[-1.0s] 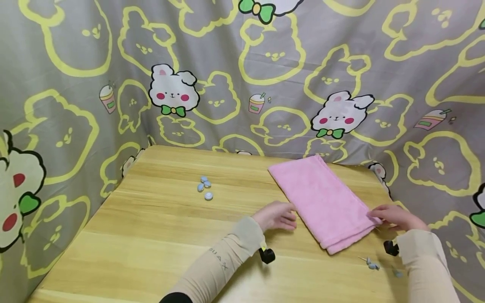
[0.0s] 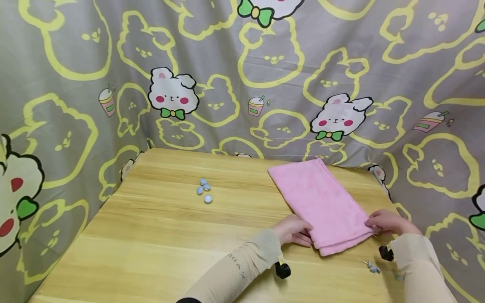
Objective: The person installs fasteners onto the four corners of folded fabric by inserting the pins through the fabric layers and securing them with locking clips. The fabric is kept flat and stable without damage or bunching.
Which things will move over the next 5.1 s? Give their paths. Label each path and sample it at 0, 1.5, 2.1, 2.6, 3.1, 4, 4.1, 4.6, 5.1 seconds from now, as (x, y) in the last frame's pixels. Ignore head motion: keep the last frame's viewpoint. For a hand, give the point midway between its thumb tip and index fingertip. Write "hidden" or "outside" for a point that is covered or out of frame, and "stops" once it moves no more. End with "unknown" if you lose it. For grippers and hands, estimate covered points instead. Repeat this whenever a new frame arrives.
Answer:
folded pink towel: (321, 205) (272, 207) (266, 207) stops
blue-headed fastener pin: (369, 264) (369, 264) (369, 264) (369, 264) (369, 264) (368, 262) (368, 262) (368, 250) (350, 233)
left hand: (314, 232) (240, 226) (230, 222) (223, 197) (233, 189) (287, 245) (285, 245) (288, 244) (287, 237)
right hand: (371, 227) (308, 243) (307, 240) (353, 232) (374, 246) (370, 263) (370, 263) (368, 253) (351, 238)

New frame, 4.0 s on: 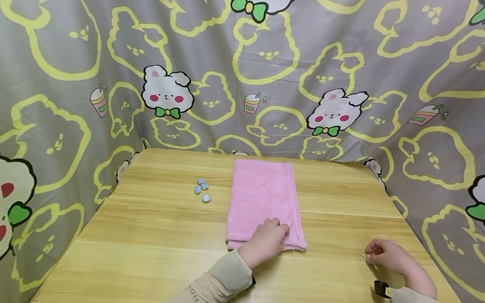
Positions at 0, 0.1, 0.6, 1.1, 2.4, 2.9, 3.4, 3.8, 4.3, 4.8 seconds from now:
blue-headed fastener pin: (367, 256) (367, 256) (366, 245) (348, 228) (294, 219) (294, 219) hidden hidden hidden hidden
left hand: (286, 242) (284, 242) (288, 241) (286, 234) (279, 216) (285, 222) (287, 225) (284, 222) (264, 207) (208, 193)
right hand: (368, 257) (368, 257) (367, 247) (350, 233) (297, 222) (294, 214) stops

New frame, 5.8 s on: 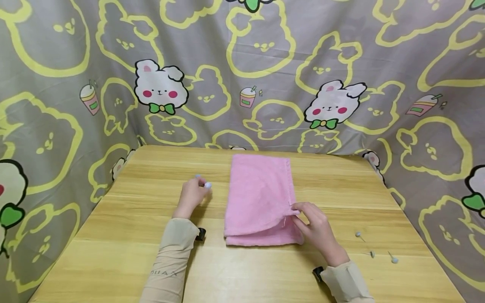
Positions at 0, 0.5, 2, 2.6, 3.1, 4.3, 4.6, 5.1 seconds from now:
round blue locking clip: (208, 185) (240, 179) (278, 202) (280, 206) (281, 208) (240, 190) stops
left hand: (208, 188) (243, 180) (281, 201) (283, 206) (284, 208) (234, 191) (225, 191) (216, 182)
right hand: (293, 213) (293, 213) (288, 218) (288, 219) (288, 218) (326, 195) (333, 194) (365, 197)

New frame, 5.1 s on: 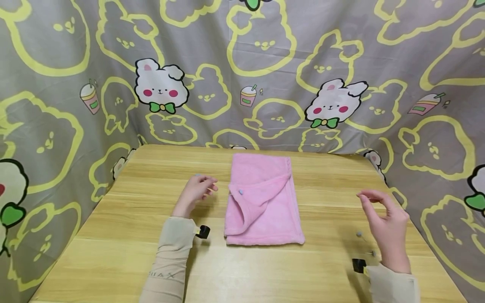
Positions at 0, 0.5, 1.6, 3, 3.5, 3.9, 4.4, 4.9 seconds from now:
blue-headed fastener pin: (360, 235) (360, 235) hidden (323, 214) (292, 222) (286, 222) (289, 221) (290, 219)
left hand: (216, 181) (253, 198) (281, 240) (271, 209) (268, 207) (270, 207) (272, 210) (275, 215)
right hand: (366, 197) (385, 217) (361, 231) (323, 217) (294, 224) (289, 225) (291, 224) (293, 221)

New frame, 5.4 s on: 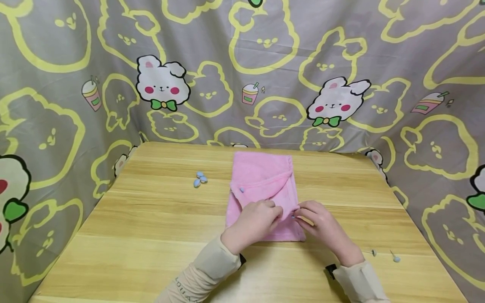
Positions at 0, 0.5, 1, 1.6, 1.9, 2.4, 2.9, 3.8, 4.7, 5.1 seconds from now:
round blue locking clip: (197, 183) (197, 183) (197, 183) (197, 183) (197, 183) (197, 183) (197, 183) (196, 183) (238, 175) (270, 194)
left hand: (280, 221) (283, 225) (279, 223) (282, 224) (280, 225) (275, 215) (226, 177) (197, 181) (240, 177) (273, 196)

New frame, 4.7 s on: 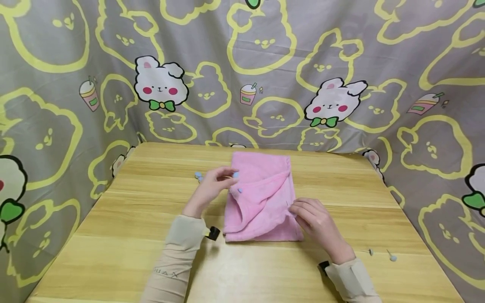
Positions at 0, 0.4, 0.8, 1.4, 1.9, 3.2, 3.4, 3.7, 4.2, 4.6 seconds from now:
round blue locking clip: (236, 175) (268, 194) (278, 202) (280, 205) (278, 204) (242, 187) stops
left hand: (238, 177) (270, 196) (281, 202) (283, 208) (281, 205) (231, 186) (225, 179) (217, 169) (203, 163) (227, 169)
right hand: (292, 213) (291, 214) (289, 216) (289, 217) (288, 215) (359, 198) (378, 207) (384, 226) (372, 252) (371, 252)

